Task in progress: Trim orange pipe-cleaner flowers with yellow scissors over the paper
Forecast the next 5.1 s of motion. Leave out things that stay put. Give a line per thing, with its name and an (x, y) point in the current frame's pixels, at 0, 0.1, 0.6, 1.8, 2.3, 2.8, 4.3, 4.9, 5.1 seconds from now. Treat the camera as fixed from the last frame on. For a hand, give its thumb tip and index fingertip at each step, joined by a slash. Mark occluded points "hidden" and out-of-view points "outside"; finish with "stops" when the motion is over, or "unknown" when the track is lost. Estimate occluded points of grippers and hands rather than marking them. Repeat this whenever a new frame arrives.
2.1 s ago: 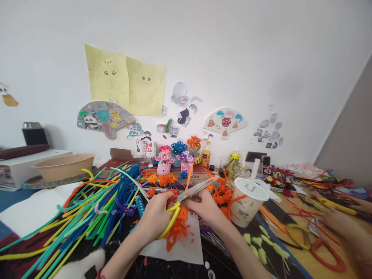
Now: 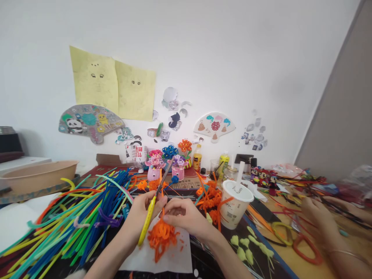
yellow-handled scissors: (155, 197) (155, 197) (155, 197) (142, 194) (145, 194) (134, 193) (143, 193) (156, 198) (159, 198)
orange pipe-cleaner flower: (163, 226) (162, 227) (166, 229) (167, 212) (168, 214) (160, 214) (169, 205) (169, 211) (170, 210)
left hand: (172, 200)/(161, 210) (172, 201)/(162, 210) (172, 199)/(162, 207) (157, 192)/(151, 207) (160, 196)/(152, 211) (154, 189)/(146, 204) (155, 188)/(158, 199) (173, 201)/(165, 209) (173, 202)/(166, 209)
right hand: (162, 221)/(161, 219) (163, 222)/(161, 221) (161, 223)/(169, 222) (163, 228)/(161, 212) (163, 230)/(160, 214) (166, 209)/(153, 207) (165, 217)/(167, 201) (159, 223)/(166, 208) (159, 224)/(166, 209)

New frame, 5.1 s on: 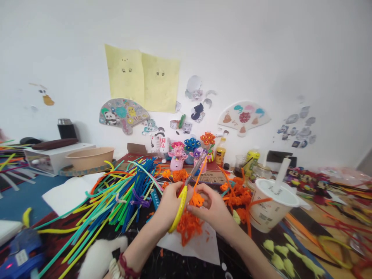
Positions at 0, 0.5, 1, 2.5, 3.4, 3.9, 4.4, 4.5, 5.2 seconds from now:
yellow-handled scissors: (186, 186) (184, 185) (189, 191) stops
orange pipe-cleaner flower: (196, 198) (202, 184) (209, 181) (209, 183) (206, 185) (206, 186) (204, 187) (202, 188) (205, 189)
left hand: (201, 192)/(193, 197) (189, 188)/(181, 193) (195, 194)/(185, 200) (194, 197)/(186, 201) (192, 195)/(185, 200) (193, 196)/(185, 202) (192, 196)/(185, 201) (192, 196)/(185, 202) (194, 198)/(186, 205)
right hand: (186, 210)/(192, 197) (198, 190)/(201, 183) (204, 186)/(206, 179) (203, 186)/(203, 181) (199, 187)/(200, 184) (201, 186)/(202, 182) (200, 186)/(201, 185) (206, 182)/(203, 186) (209, 181)/(208, 183)

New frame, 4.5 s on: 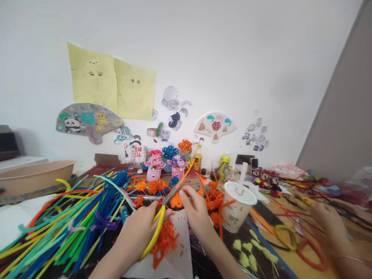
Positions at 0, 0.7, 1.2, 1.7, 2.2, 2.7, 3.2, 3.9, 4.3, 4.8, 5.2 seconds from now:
yellow-handled scissors: (164, 205) (165, 206) (169, 209) stops
orange pipe-cleaner flower: (176, 200) (179, 200) (185, 201) (182, 201) (180, 204) (180, 203) (181, 203) (178, 204) (179, 206) stops
left hand: (167, 210)/(160, 217) (169, 212)/(160, 221) (172, 214)/(162, 227) (173, 213)/(161, 229) (171, 215)/(163, 224) (171, 215)/(162, 223) (172, 216)/(162, 228) (173, 214)/(164, 230) (173, 215)/(164, 229) (172, 217)/(164, 227) (173, 213)/(165, 223)
right hand: (180, 193)/(177, 197) (183, 191)/(183, 194) (188, 190)/(186, 194) (186, 192)/(183, 196) (182, 195)/(182, 198) (182, 194)/(181, 195) (183, 193)/(182, 196) (182, 196)/(182, 200) stops

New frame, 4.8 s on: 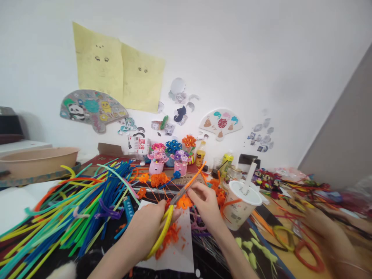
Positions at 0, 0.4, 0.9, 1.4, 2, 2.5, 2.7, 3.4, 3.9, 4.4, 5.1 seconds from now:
orange pipe-cleaner flower: (184, 201) (182, 202) (181, 205) (181, 209) (180, 212) (179, 213) (179, 213) (184, 220) (182, 222) (179, 222) (170, 206)
left hand: (176, 211)/(166, 220) (176, 208)/(167, 216) (176, 206)/(167, 214) (176, 206)/(167, 215) (174, 206)/(166, 215) (175, 205)/(166, 215) (175, 206)/(166, 216) (174, 211)/(168, 220) (178, 210)/(170, 224) (174, 213)/(160, 225) (176, 215)/(165, 220)

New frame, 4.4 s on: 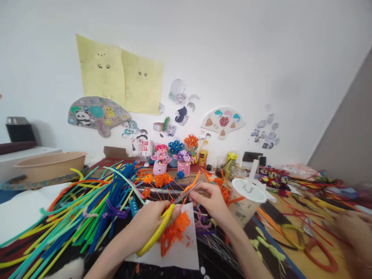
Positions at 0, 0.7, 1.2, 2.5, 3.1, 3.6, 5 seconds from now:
orange pipe-cleaner flower: (182, 219) (172, 205) (172, 203) (178, 209) (180, 210) (176, 207) (181, 208)
left hand: (177, 211)/(163, 223) (179, 213)/(169, 218) (179, 210)/(168, 217) (180, 208)/(168, 218) (180, 212)/(169, 216) (175, 213)/(167, 214) (179, 212)/(170, 216)

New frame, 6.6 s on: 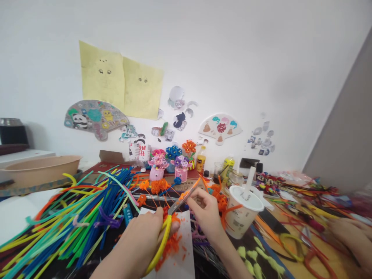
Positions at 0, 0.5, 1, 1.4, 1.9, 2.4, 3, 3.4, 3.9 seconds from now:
yellow-handled scissors: (170, 214) (168, 207) (168, 205) (171, 210) (172, 212) (172, 212) (172, 212) (172, 211) (168, 205)
left hand: (172, 221)/(163, 226) (172, 213)/(162, 221) (172, 211)/(164, 215) (175, 215)/(166, 225) (177, 215)/(168, 226) (175, 217)/(167, 226) (176, 218)/(167, 225) (174, 216)/(164, 221) (172, 210)/(163, 217)
right hand: (187, 199)/(189, 205) (190, 193)/(191, 200) (193, 191)/(194, 198) (188, 195)/(189, 201) (187, 198)/(187, 204) (183, 200)/(185, 209) (182, 200)/(183, 207) (185, 198)/(185, 205) (191, 193)/(192, 199)

